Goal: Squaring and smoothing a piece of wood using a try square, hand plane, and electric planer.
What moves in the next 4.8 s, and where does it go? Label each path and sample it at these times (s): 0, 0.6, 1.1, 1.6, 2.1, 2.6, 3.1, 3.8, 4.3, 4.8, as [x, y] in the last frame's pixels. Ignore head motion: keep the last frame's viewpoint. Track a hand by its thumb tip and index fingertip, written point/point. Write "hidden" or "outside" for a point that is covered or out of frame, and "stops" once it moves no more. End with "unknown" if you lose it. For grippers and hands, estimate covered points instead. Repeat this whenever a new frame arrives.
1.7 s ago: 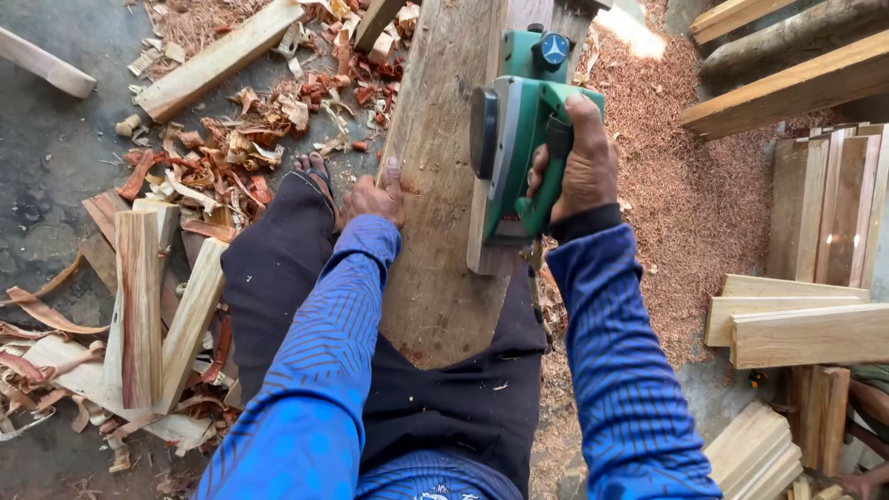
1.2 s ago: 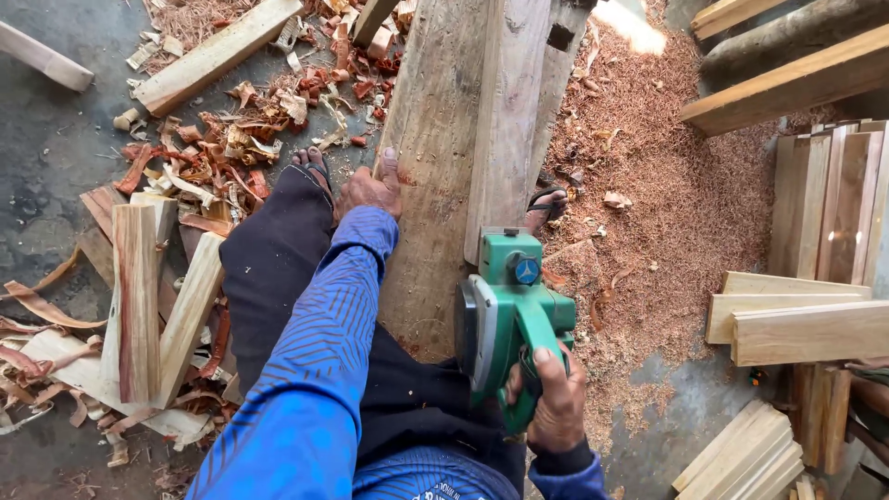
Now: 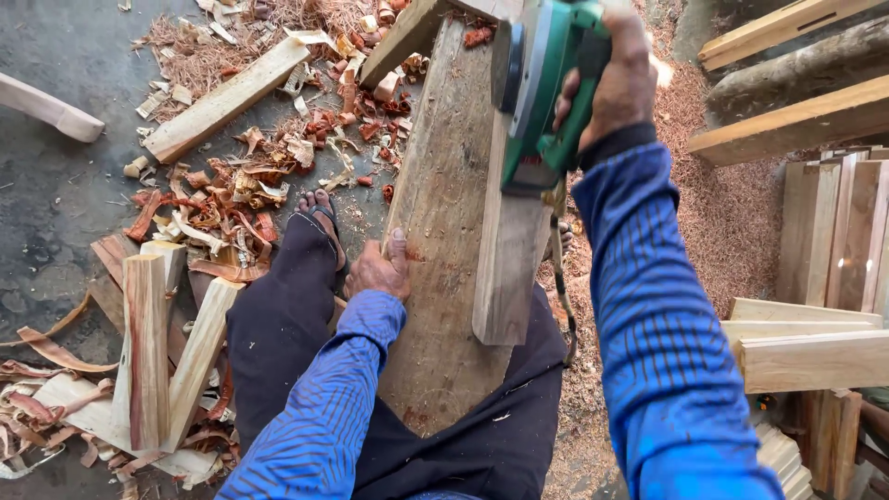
green electric planer: [545, 81] [676, 251] [758, 390] [709, 370] [567, 336] [518, 375] [519, 335] [539, 181] [537, 332] [523, 344]
dark-grained wood block: [514, 194] [514, 194] [488, 202] [509, 200] [517, 149] stops
left hand: [399, 230]/[382, 255] [447, 227]/[395, 216] [516, 217]/[496, 160] [494, 234]/[527, 244] [399, 202]/[336, 180] [408, 206]/[377, 216] stops
right hand: [617, 11]/[585, 58] [747, 216]/[700, 233] [841, 416]/[781, 402] [786, 400]/[731, 381] [613, 363]/[587, 360] [541, 408]/[522, 402] [544, 363]/[524, 360] [586, 162]/[558, 176] [579, 348]/[557, 345] [550, 370]/[534, 370]

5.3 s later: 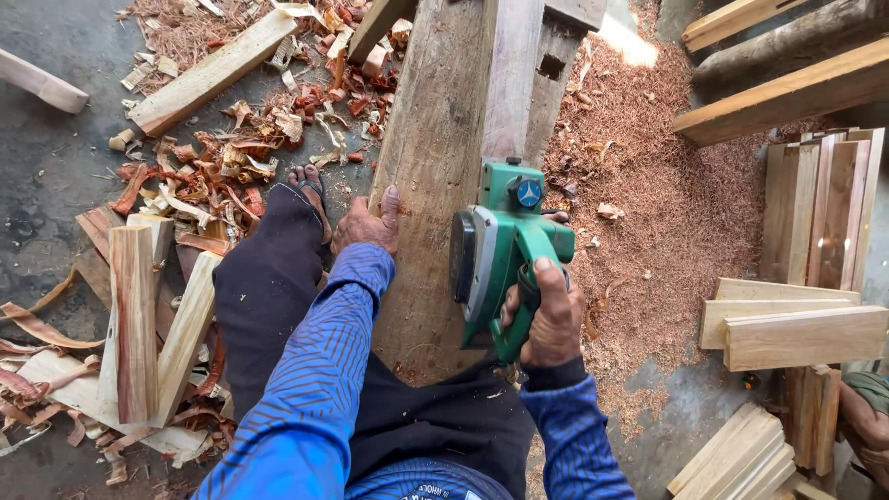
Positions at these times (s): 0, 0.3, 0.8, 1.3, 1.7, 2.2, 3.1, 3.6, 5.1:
green electric planer: [513, 257] [519, 200] [532, 102] [534, 28] outside outside [506, 343] [507, 334] [525, 174]
right hand: [544, 261]/[529, 275] [560, 190]/[537, 213] [586, 69]/[556, 93] outside/[567, 17] outside outside [533, 376]/[517, 373] [535, 366]/[521, 365] [568, 166]/[544, 186]

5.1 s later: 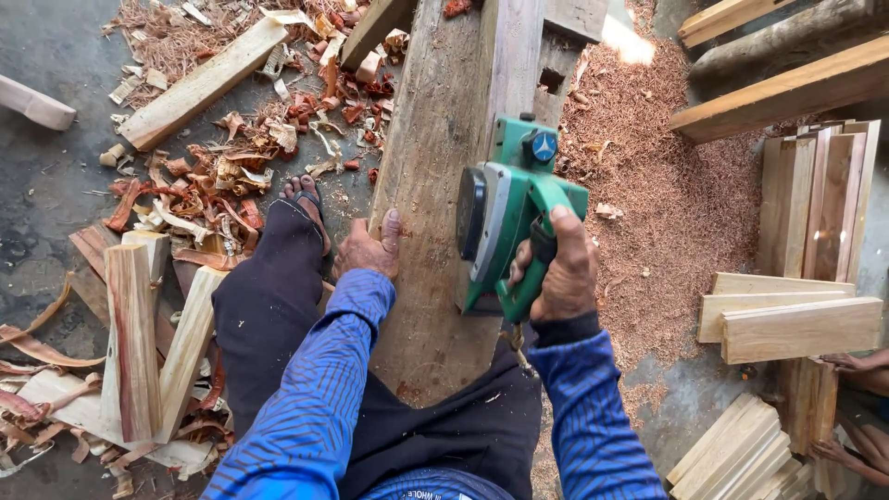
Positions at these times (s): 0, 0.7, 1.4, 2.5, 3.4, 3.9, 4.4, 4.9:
green electric planer: [520, 215] [539, 64] [514, 297] outside [735, 448] [638, 450] [588, 451] [617, 479]
dark-grained wood block: [500, 139] [500, 139] [500, 139] [500, 139] [535, 134] [620, 110] [634, 97] [631, 105]
left hand: [395, 214]/[365, 223] [394, 213]/[368, 223] [398, 209]/[368, 220] [398, 205]/[368, 213] [512, 286]/[484, 219] [630, 251]/[568, 183] [674, 190]/[602, 139] [672, 206]/[598, 153]
right hand: [562, 210]/[539, 225] [592, 29]/[561, 75] [546, 316]/[530, 321] outside [817, 490]/[758, 452] unknown

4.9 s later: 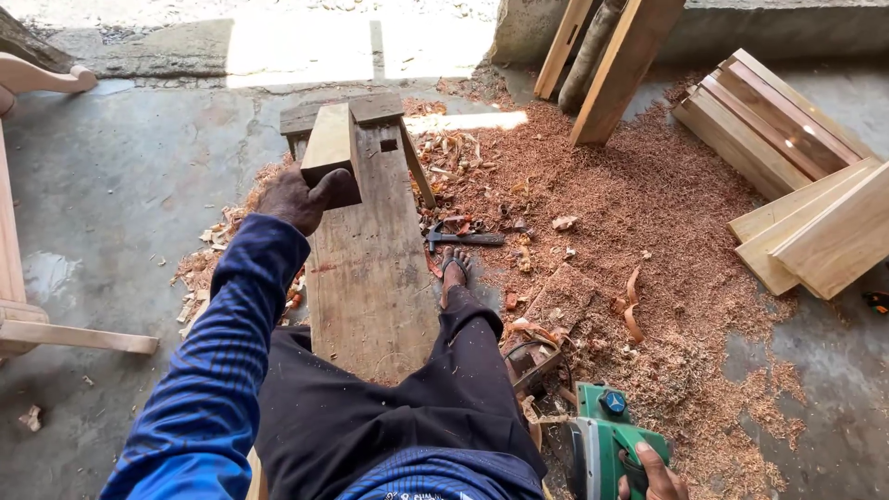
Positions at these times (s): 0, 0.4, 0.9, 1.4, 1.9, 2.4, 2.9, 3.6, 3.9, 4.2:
green electric planer: [614, 450] [595, 409] [409, 307] [368, 316] [346, 252] [316, 168] [360, 283] [331, 204] [307, 161] [333, 217]
dark-grained wood block: [332, 150] [358, 202] [344, 217] stops
left hand: [346, 174]/[318, 178] [395, 293]/[369, 290] [316, 284]/[270, 286] [312, 275]/[292, 290] [311, 276]/[292, 290] [312, 280]/[293, 293] [308, 277]/[290, 291] [307, 280]/[287, 294] [311, 285]/[294, 298] [308, 277]/[292, 291]
right hand: [643, 445]/[623, 458] [616, 406]/[602, 425] [436, 305]/[434, 317] [380, 315]/[385, 329] [358, 243]/[365, 260] [326, 138]/[334, 163] [373, 272]/[384, 292] [342, 178]/[350, 198] [313, 119]/[319, 144] [344, 194]/[351, 217]

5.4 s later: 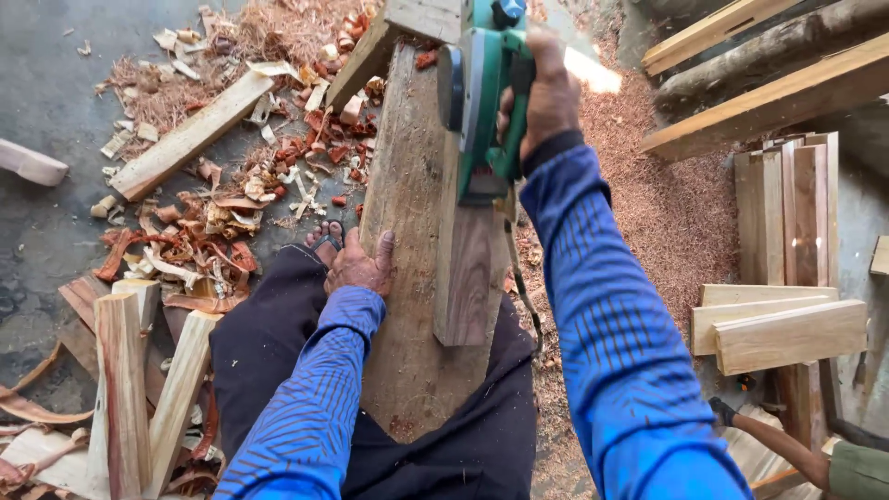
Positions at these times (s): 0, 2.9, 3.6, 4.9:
green electric planer: [490, 90] hidden [482, 365] [496, 258]
dark-grained wood block: [472, 201] [480, 113] [469, 143] [469, 143]
left hand: [391, 233]/[352, 227] [498, 288]/[457, 235] [383, 233]/[333, 220] [378, 228]/[331, 218]

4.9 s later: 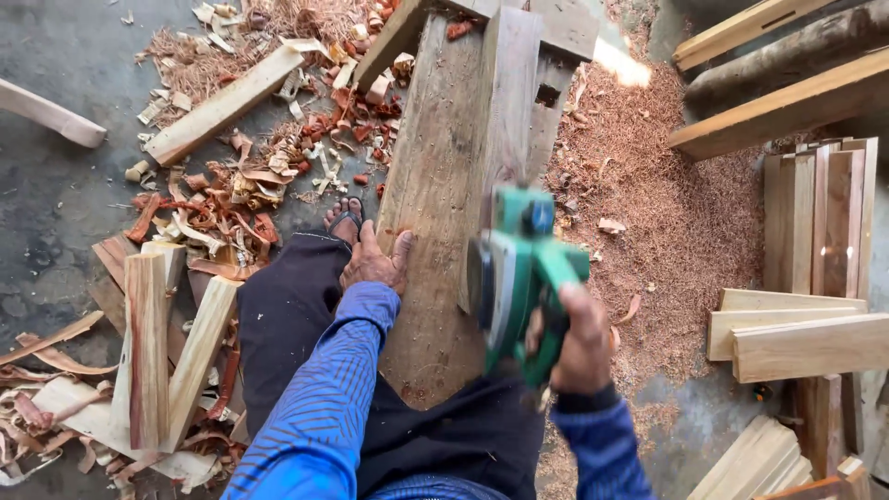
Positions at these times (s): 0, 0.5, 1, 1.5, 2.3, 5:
green electric planer: [528, 281] [522, 235] [532, 231] [530, 204] [523, 260] [578, 244]
right hand: [572, 282]/[548, 291] [563, 231]/[542, 246] [574, 222]/[550, 236] [574, 189]/[548, 204] [562, 268]/[544, 281] [577, 248]/[575, 257]

